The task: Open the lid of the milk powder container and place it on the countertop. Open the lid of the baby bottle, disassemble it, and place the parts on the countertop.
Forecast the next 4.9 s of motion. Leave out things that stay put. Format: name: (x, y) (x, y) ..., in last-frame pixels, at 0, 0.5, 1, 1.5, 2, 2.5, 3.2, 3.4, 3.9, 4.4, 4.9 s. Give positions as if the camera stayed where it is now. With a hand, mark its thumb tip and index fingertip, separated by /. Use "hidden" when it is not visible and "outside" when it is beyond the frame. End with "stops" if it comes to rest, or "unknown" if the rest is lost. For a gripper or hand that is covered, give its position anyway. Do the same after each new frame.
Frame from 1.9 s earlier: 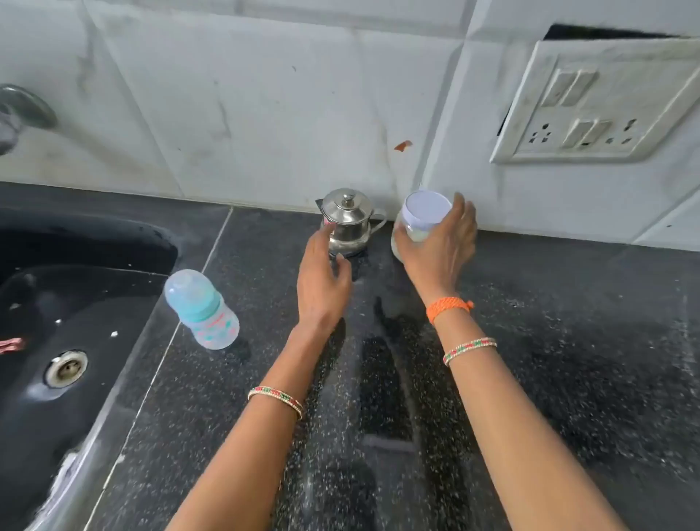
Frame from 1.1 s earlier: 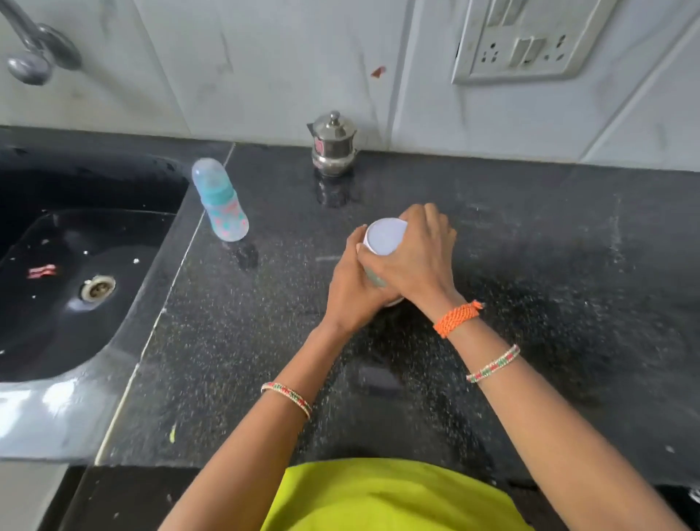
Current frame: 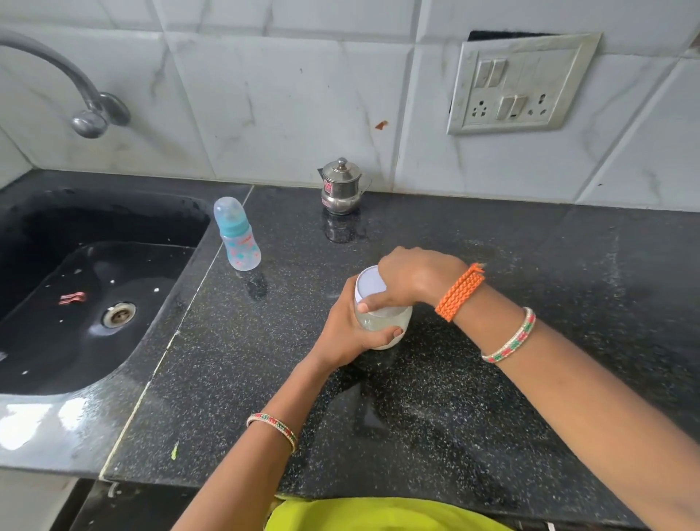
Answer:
clear milk powder jar: (383, 317) (396, 300) (409, 267) (406, 260) stops
lavender jar lid: (372, 285) (387, 270) (418, 216) (431, 315) (410, 316) stops
printed baby bottle body: (241, 249) (241, 249) (241, 249) (241, 249) (241, 249) (241, 249) (286, 266) (266, 276) (279, 264) (294, 246) (276, 254)
translucent bottle cap: (227, 212) (227, 212) (227, 212) (227, 212) (227, 212) (234, 206) (302, 189) (323, 215) (332, 255) (329, 256) (326, 257)
teal bottle ring with nipple: (233, 228) (233, 228) (233, 228) (233, 228) (233, 228) (231, 226) (287, 221) (267, 235) (287, 235) (305, 217) (284, 214)
left hand: (399, 332)/(375, 276) (414, 316)/(384, 265) (421, 286)/(394, 243) (390, 300)/(364, 248) (300, 270)/(305, 243) (227, 246)/(197, 220) (295, 251)/(302, 242) (284, 260)/(275, 253) (299, 258)/(288, 245) (297, 253)/(277, 230) (296, 262)/(291, 247)
right hand: (360, 309)/(386, 273) (389, 297)/(380, 260) (407, 240)/(404, 200) (414, 323)/(441, 325) (361, 250)/(364, 240) (215, 211)/(229, 201) (291, 169)/(304, 173) (315, 203)/(333, 204) (327, 262)/(327, 231) (279, 202)/(299, 235) (280, 187)/(303, 205)

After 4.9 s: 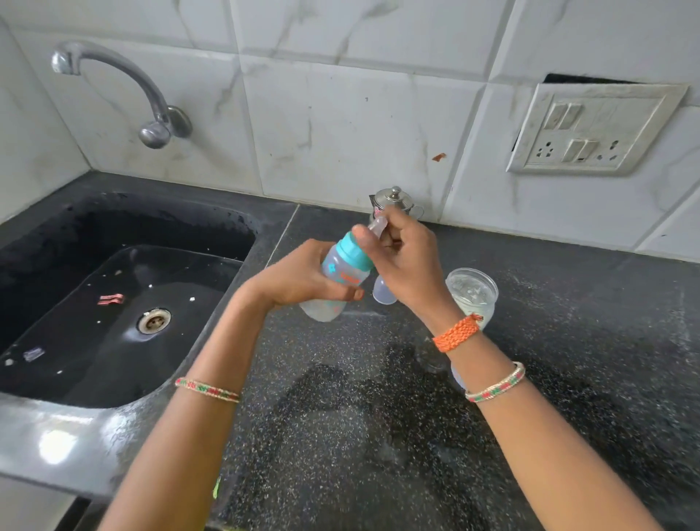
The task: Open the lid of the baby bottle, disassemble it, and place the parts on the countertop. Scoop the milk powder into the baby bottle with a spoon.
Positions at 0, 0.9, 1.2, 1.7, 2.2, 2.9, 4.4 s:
printed baby bottle body: (334, 285) (365, 316) (371, 304) (370, 283) (398, 309) (336, 302) (335, 310)
teal bottle ring with nipple: (357, 249) (395, 252) (383, 248) (389, 241) (408, 243) (398, 319) hidden
left hand: (363, 299)/(357, 282) (401, 318)/(408, 281) (411, 299)/(407, 289) (397, 276)/(371, 268) (436, 303)/(435, 290) (365, 314)/(344, 291) (464, 325)/(436, 266)
right hand: (360, 222)/(380, 243) (370, 285)/(360, 270) (394, 247)/(347, 239) (357, 235)/(349, 246) (414, 246)/(374, 244) (371, 319)/(392, 316) (478, 297)/(476, 289)

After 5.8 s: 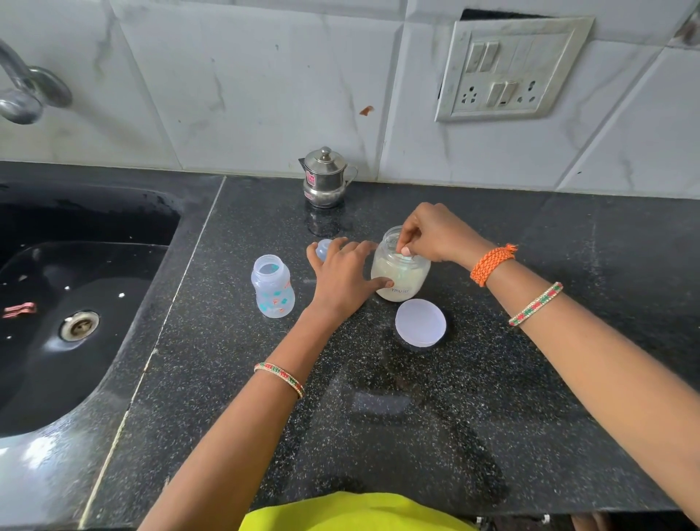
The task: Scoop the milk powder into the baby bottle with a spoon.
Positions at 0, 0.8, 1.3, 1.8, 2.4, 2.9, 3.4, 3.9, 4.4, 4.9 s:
mint green measuring spoon: (405, 256) (411, 251) (414, 251) (416, 250) (415, 242) (424, 229) (299, 240) (286, 247) (274, 265) (275, 268)
left hand: (390, 278)/(374, 242) (346, 270)/(356, 238) (342, 273)/(351, 243) (342, 276)/(355, 246) (340, 276)/(356, 251) (333, 251)/(354, 230) (231, 278)/(222, 250) (281, 290)/(248, 251) (284, 295)/(264, 266) (285, 295)/(266, 270)
right hand: (404, 251)/(398, 250) (421, 232)/(417, 233) (426, 239)/(425, 238) (436, 240)/(434, 237) (444, 239)/(440, 237) (454, 230)/(451, 226) (330, 232)/(325, 228) (312, 231)/(303, 226) (305, 271)/(284, 262) (310, 282)/(288, 268)

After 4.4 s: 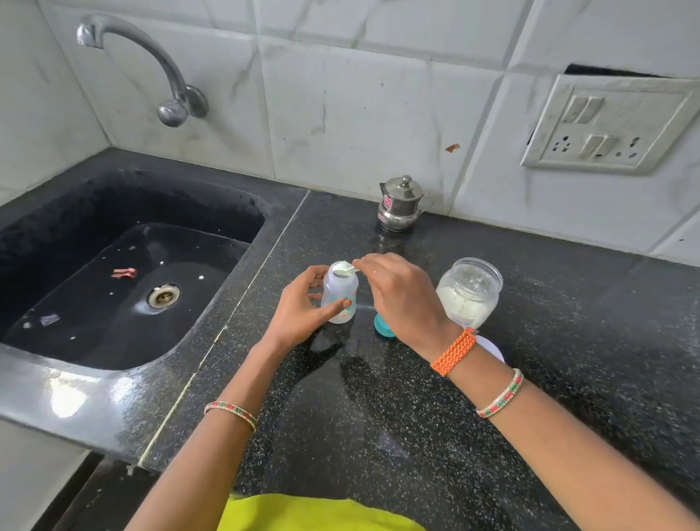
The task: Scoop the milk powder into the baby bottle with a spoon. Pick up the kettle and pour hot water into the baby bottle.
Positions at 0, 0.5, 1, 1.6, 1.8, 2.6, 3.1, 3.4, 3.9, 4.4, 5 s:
mint green measuring spoon: (348, 269) (348, 273) (348, 273) (387, 260) (457, 253) (470, 277) (477, 290) stops
small steel kettle: (400, 204) (400, 204) (400, 204) (400, 204) (400, 204) (400, 204) (400, 204) (400, 204) (412, 207) (455, 187) (407, 262)
left hand: (348, 301)/(336, 271) (349, 301)/(336, 274) (349, 302)/(336, 275) (336, 310)/(312, 274) (378, 316)/(382, 305) (456, 277)/(471, 269) (437, 208)/(451, 196) (427, 177)/(432, 169) (405, 188)/(416, 173) (452, 208)/(424, 175) (339, 303)/(309, 278)
right hand: (376, 280)/(358, 268) (377, 292)/(360, 275) (384, 286)/(362, 274) (416, 275)/(418, 264) (496, 259)/(504, 258) (485, 264)/(483, 279) (499, 246)/(497, 237) (430, 209)/(437, 203) (424, 204)/(438, 200) (513, 175)/(510, 173) (432, 235)/(450, 243)

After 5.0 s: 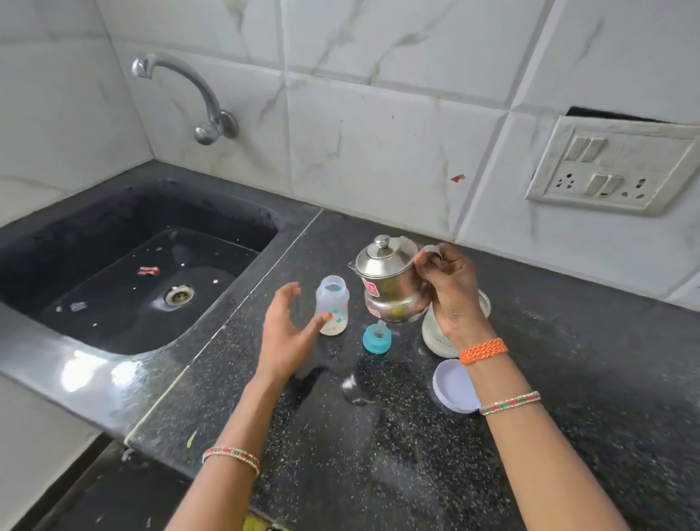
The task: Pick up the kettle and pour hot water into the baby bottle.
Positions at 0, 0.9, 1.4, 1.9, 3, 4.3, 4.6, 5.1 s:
small steel kettle: (392, 280) (386, 275) (391, 271) (395, 271) (406, 265) (405, 261) stops
left hand: (327, 314)/(302, 288) (344, 326)/(330, 295) (353, 344)/(322, 311) (345, 339)/(321, 298) (335, 332)/(317, 284) (335, 332)/(326, 297) stops
right hand: (409, 255)/(431, 265) (383, 257)/(406, 264) (390, 247)/(420, 260) (393, 246)/(423, 259) (402, 240)/(427, 253) (403, 237)/(429, 248) stops

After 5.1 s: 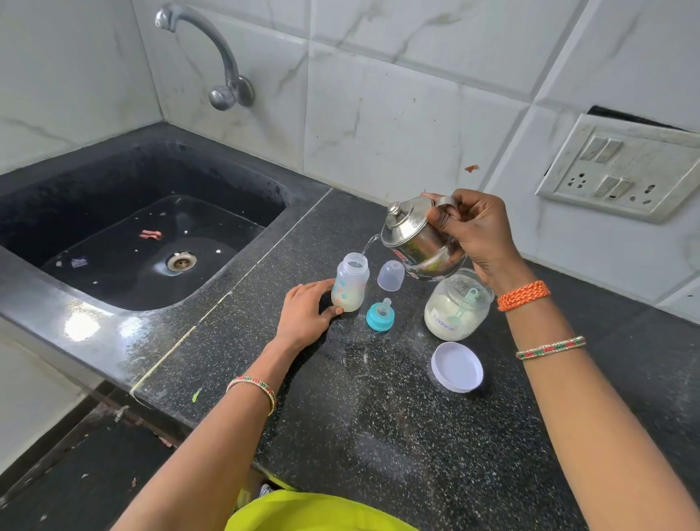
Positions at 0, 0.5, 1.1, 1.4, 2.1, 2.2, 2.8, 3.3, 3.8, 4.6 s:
right hand: (423, 216)/(450, 225) (424, 212)/(455, 221) (419, 211)/(448, 221) (420, 211)/(450, 220) (415, 219)/(437, 224) (415, 219)/(437, 225) (413, 217)/(432, 222) (410, 220)/(429, 226) (412, 217)/(429, 220) (414, 216)/(433, 223)

